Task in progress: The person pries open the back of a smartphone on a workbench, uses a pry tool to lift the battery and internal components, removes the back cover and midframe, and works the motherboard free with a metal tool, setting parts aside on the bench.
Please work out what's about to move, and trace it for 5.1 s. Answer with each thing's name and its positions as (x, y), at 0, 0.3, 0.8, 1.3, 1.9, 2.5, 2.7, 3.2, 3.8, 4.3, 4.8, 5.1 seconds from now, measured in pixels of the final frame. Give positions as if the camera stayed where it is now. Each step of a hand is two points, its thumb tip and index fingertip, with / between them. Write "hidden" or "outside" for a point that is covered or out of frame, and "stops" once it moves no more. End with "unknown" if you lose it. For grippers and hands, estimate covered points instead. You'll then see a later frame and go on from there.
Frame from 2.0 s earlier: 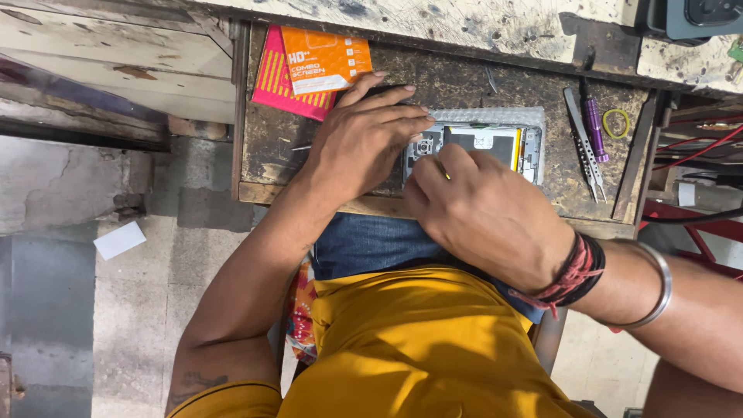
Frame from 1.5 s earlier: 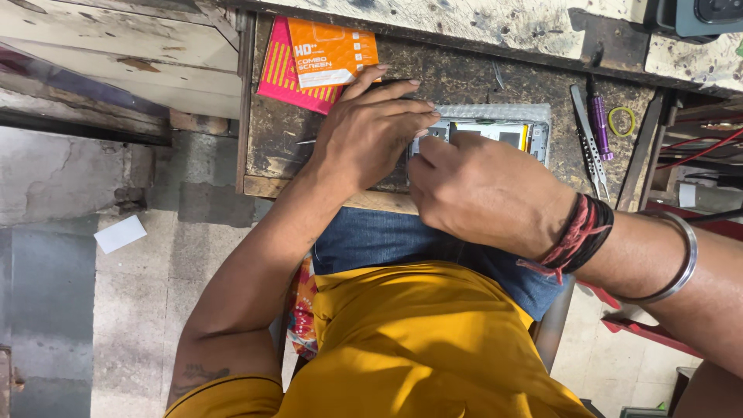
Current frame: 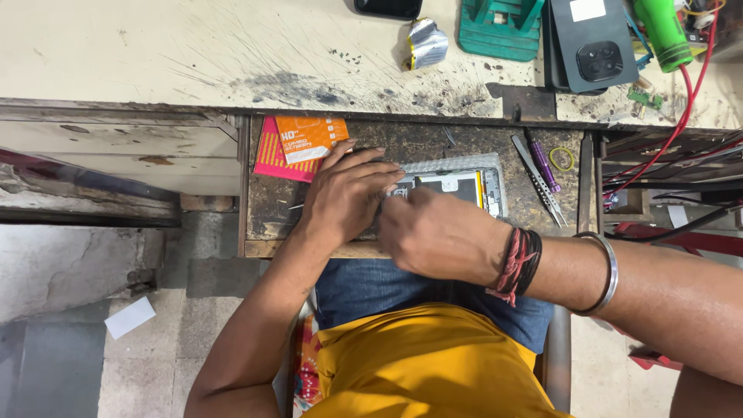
opened smartphone with exposed battery: (445, 195) (445, 192) (434, 195) (430, 199) (431, 204) (428, 204) stops
left hand: (378, 191)/(397, 178) (380, 185)/(398, 176) (374, 186)/(390, 180) (376, 190)/(391, 176) (387, 198)/(389, 188) (380, 190)/(375, 185) (380, 191)/(374, 187) (379, 194)/(373, 189) (378, 195)/(372, 188) (376, 195)/(370, 190) (375, 193)/(371, 186) (375, 186)/(372, 179)
right hand: (406, 241)/(412, 226) (404, 242)/(407, 231) (401, 238)/(399, 229) (412, 239)/(404, 232) (429, 197)/(430, 186) (430, 205)/(429, 196) (428, 203)/(422, 196) (420, 204)/(420, 199) (412, 200)/(417, 190) (411, 203)/(414, 193) (415, 197)/(414, 191) (424, 201)/(418, 196)

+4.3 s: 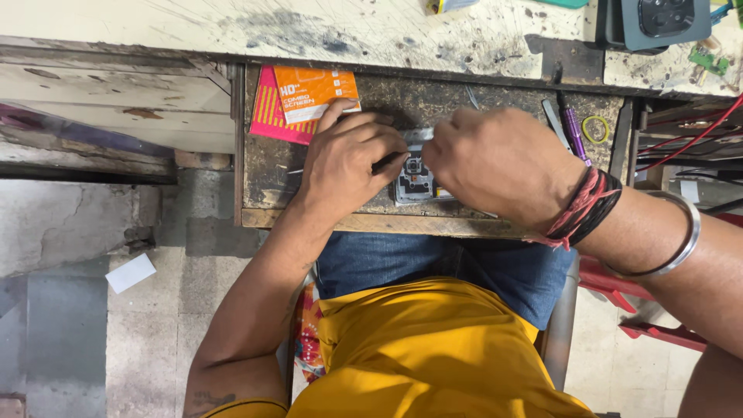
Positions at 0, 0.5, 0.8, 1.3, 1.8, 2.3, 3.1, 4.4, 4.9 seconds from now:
blue precision screwdriver: hidden hidden hidden (450, 155) (454, 151) (457, 155) (488, 164) (456, 163) (454, 161)
opened smartphone with exposed battery: (457, 171) (459, 170) (461, 171) (461, 170) (462, 167) (463, 169) (478, 166) (462, 170) (461, 168)
left hand: (403, 158)/(397, 152) (402, 156)/(399, 148) (404, 147)/(401, 139) (408, 152)/(407, 146) (411, 152)/(409, 145) (412, 153)/(412, 147) outside (402, 150)/(405, 142) (404, 155)/(406, 148)
right hand: (447, 169)/(451, 157) (453, 162)/(451, 154) (463, 167)/(457, 160) (485, 164)/(460, 154) (479, 161)/(461, 147) (475, 164)/(465, 151) (499, 170)/(500, 158) (476, 172)/(463, 160) (474, 169)/(463, 155)

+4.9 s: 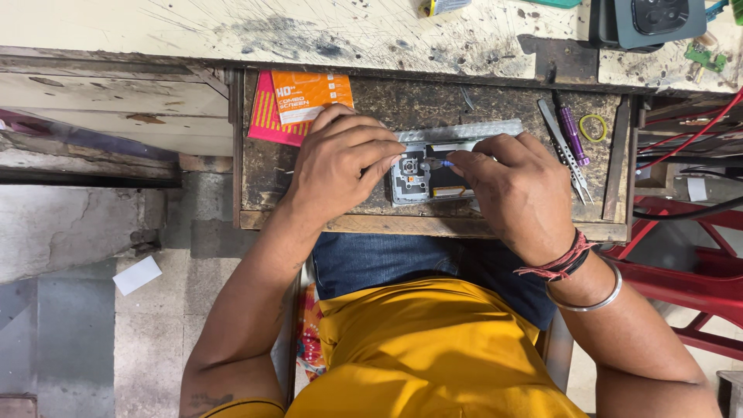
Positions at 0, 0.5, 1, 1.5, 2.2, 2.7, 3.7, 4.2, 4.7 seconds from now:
blue precision screwdriver: (446, 164) (471, 170) (481, 172) (484, 173) (487, 175) stops
opened smartphone with exposed battery: (454, 171) (462, 170) (467, 171) stops
left hand: (397, 159)/(399, 152) (411, 154)/(412, 158) (419, 157)/(420, 154) (420, 163)/(417, 156) (421, 164)/(417, 158) (430, 161)/(423, 154) (424, 156)/(426, 149) (422, 156)/(429, 144) (413, 159)/(420, 155)
right hand: (466, 171)/(454, 158) (483, 178)/(483, 164) (494, 181)/(495, 167) (496, 181)/(497, 169) (498, 183)/(500, 169) stops

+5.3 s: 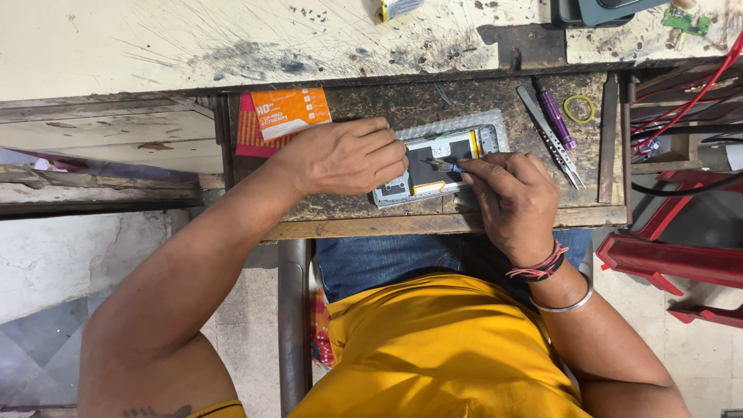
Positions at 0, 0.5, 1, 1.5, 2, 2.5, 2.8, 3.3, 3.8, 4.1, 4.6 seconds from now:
blue precision screwdriver: (454, 168) (454, 169) (456, 169) (455, 168) (457, 167) (415, 193) (402, 197) hidden hidden hidden hidden
opened smartphone with exposed battery: (438, 165) (437, 165) (438, 165) (435, 165) (435, 165) (427, 164) stops
left hand: (386, 161)/(388, 157) (390, 163)/(385, 155) (386, 136)/(389, 124) (271, 6)/outside (327, 68)/(320, 40) (388, 213)/(364, 127) (383, 211)/(359, 129) (380, 211)/(357, 132) (375, 213)/(354, 134) stops
right hand: (466, 175)/(466, 162) (467, 175)/(466, 162) (468, 175)/(467, 161) (467, 175)/(466, 162) (470, 174)/(469, 161) (448, 202)/(426, 188) (440, 208)/(405, 191) (396, 228)/(391, 212) (387, 221)/(398, 214) (389, 222)/(397, 215) (393, 224)/(402, 213)

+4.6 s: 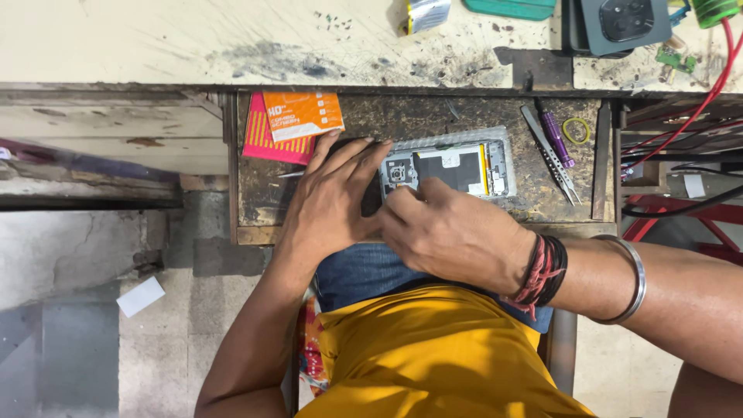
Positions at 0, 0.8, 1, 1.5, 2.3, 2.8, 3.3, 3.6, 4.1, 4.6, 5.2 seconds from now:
blue precision screwdriver: hidden hidden hidden hidden hidden (422, 196) (485, 179) (533, 176) (539, 177) (426, 158) hidden
left hand: (392, 222)/(384, 140) (394, 221)/(390, 143) (392, 224)/(390, 144) (394, 219)/(390, 143) (397, 218)/(386, 145) (400, 215)/(392, 173) (377, 176)/(377, 173) (338, 67)/(341, 57) (340, 83)/(333, 36) (404, 221)/(380, 129) (398, 219)/(374, 131)
right hand: (419, 231)/(428, 220) (416, 234)/(425, 220) (419, 232)/(426, 221) (419, 231)/(424, 219) (425, 220)/(419, 207) (449, 206)/(428, 188) (481, 186)/(483, 172) (520, 176)/(527, 166) (524, 177)/(532, 164) (446, 163)/(437, 153) (415, 159)/(398, 150)

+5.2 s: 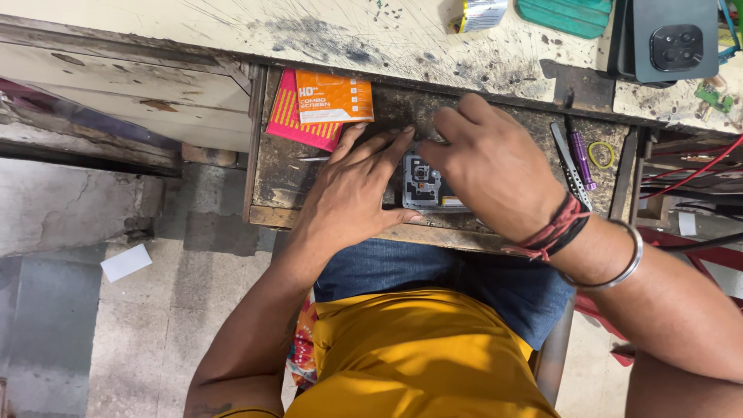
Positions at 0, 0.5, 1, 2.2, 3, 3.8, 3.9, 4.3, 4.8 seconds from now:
opened smartphone with exposed battery: (462, 186) (463, 182) (463, 184) (467, 187) (472, 183) (472, 183) (472, 183) (475, 185) (483, 182)
left hand: (417, 221)/(407, 128) (418, 222)/(403, 136) (417, 221)/(401, 136) (418, 223)/(405, 122) (420, 224)/(413, 130) (417, 218)/(411, 123) (418, 217)/(412, 124) (418, 221)/(423, 136) (432, 219)/(434, 140)
right hand: (448, 162)/(431, 151) (435, 160)/(436, 149) (428, 155)/(429, 140) (448, 156)/(441, 147) (565, 171)/(574, 161) unknown

